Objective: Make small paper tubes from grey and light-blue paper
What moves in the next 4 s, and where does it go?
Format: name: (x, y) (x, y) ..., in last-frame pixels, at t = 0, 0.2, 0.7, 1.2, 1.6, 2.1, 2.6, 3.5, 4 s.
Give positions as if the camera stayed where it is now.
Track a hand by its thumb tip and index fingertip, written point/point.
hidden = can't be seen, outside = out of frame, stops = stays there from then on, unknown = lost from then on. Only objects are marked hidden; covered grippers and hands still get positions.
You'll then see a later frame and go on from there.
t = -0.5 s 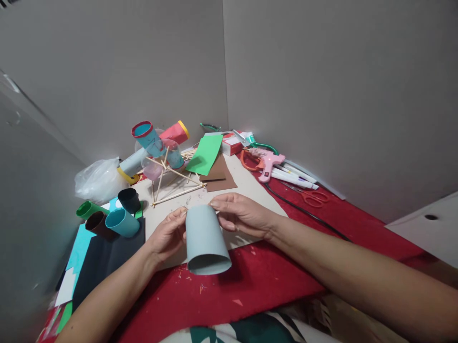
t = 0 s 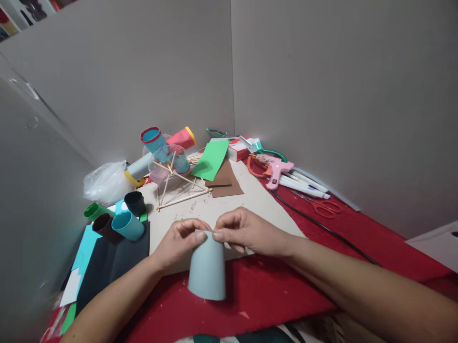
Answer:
grey paper tube: (208, 267) (217, 269) (213, 262) (214, 247) (224, 248) (221, 257) (221, 261) (212, 235) (209, 225)
left hand: (206, 231)/(208, 236) (207, 246)/(209, 252) (210, 271)/(212, 273) (212, 270)/(212, 267) (215, 266)/(219, 268) (211, 244)/(215, 239) (210, 243)/(214, 243) (196, 225)/(202, 220) (187, 228)/(197, 223)
right hand: (212, 239)/(222, 245) (216, 243)/(212, 242) (228, 263)/(224, 266) (224, 257)/(223, 264) (220, 229)/(216, 232) (219, 239)/(223, 250) (221, 242)/(224, 254) (233, 220)/(221, 216) (219, 208)/(218, 214)

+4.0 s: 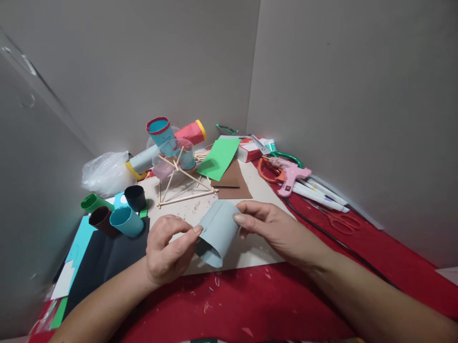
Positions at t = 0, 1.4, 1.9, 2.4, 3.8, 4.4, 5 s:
grey paper tube: (218, 232) (226, 224) (227, 223) (240, 198) (227, 253) (224, 249) (221, 246)
right hand: (232, 215)/(228, 221) (245, 207)/(236, 206) (231, 236)/(226, 228) (268, 191)/(263, 201) (231, 236)/(219, 224) (224, 233)/(229, 244) (230, 223)/(224, 230)

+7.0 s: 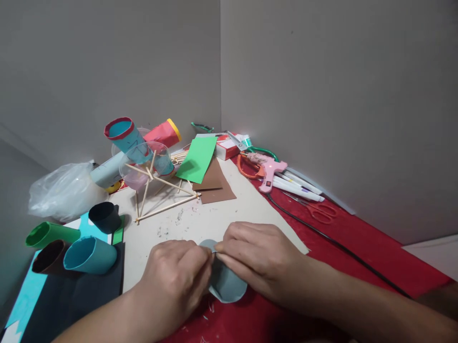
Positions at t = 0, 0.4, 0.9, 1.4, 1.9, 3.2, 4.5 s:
grey paper tube: (225, 274) (226, 283) (217, 272) (221, 273) (228, 282) (214, 238) (207, 256)
left hand: (209, 258)/(210, 267) (209, 262)/(211, 270) (199, 250)/(199, 267) (202, 254)/(200, 268) (211, 265)/(206, 282) (210, 248)/(218, 253) (192, 243)/(193, 256)
right hand: (222, 253)/(223, 263) (226, 259)/(230, 276) (253, 300)/(233, 299) unknown

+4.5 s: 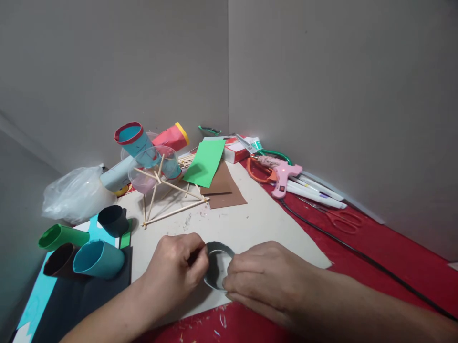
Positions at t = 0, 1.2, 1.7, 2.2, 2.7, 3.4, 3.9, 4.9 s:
grey paper tube: (218, 266) (248, 290) (242, 290) (223, 276) (213, 275) (234, 287) (231, 274) (227, 245)
left hand: (202, 251)/(203, 264) (242, 312)/(232, 310) outside/(221, 316) (240, 321)/(204, 298) (216, 282)/(209, 276) (225, 271)/(217, 271) (232, 278)/(228, 278) (215, 266)/(218, 262)
right hand: (234, 288)/(230, 296) (235, 260)/(235, 274) (233, 272)/(240, 292) unknown

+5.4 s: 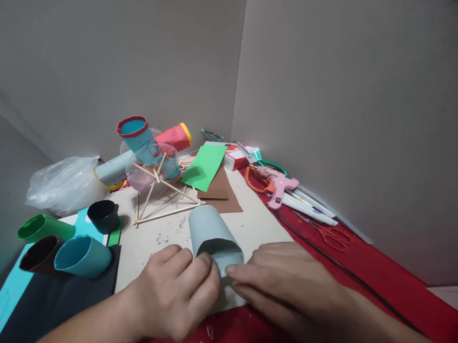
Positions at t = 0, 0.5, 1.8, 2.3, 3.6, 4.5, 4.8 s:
grey paper tube: (215, 238) (218, 250) (218, 230) (207, 229) (200, 225) (190, 226) (193, 231)
left hand: (212, 289)/(218, 270) (211, 280)/(216, 275) (198, 279)/(206, 267) (192, 225)/(195, 224) (193, 233)/(190, 246) (196, 240)/(201, 233) (170, 231)/(171, 210)
right hand: (245, 279)/(231, 279) (240, 277)/(237, 293) (218, 255)/(234, 293) (220, 244)/(238, 290) (228, 227)/(242, 246) (233, 219)/(224, 217) (236, 216)/(226, 217)

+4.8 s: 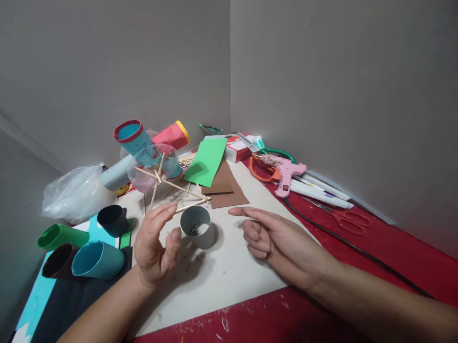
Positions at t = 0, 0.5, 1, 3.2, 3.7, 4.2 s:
grey paper tube: (198, 227) (198, 227) (198, 227) (198, 227) (199, 227) (204, 205)
left hand: (175, 230)/(173, 209) (177, 221)/(178, 205) (181, 206)/(187, 204) (199, 208)/(201, 203) unknown
right hand: (241, 209)/(231, 211) (240, 212)/(236, 220) (238, 216)/(236, 225) (217, 217)/(218, 211) (184, 245)/(196, 246) (186, 203)/(203, 207)

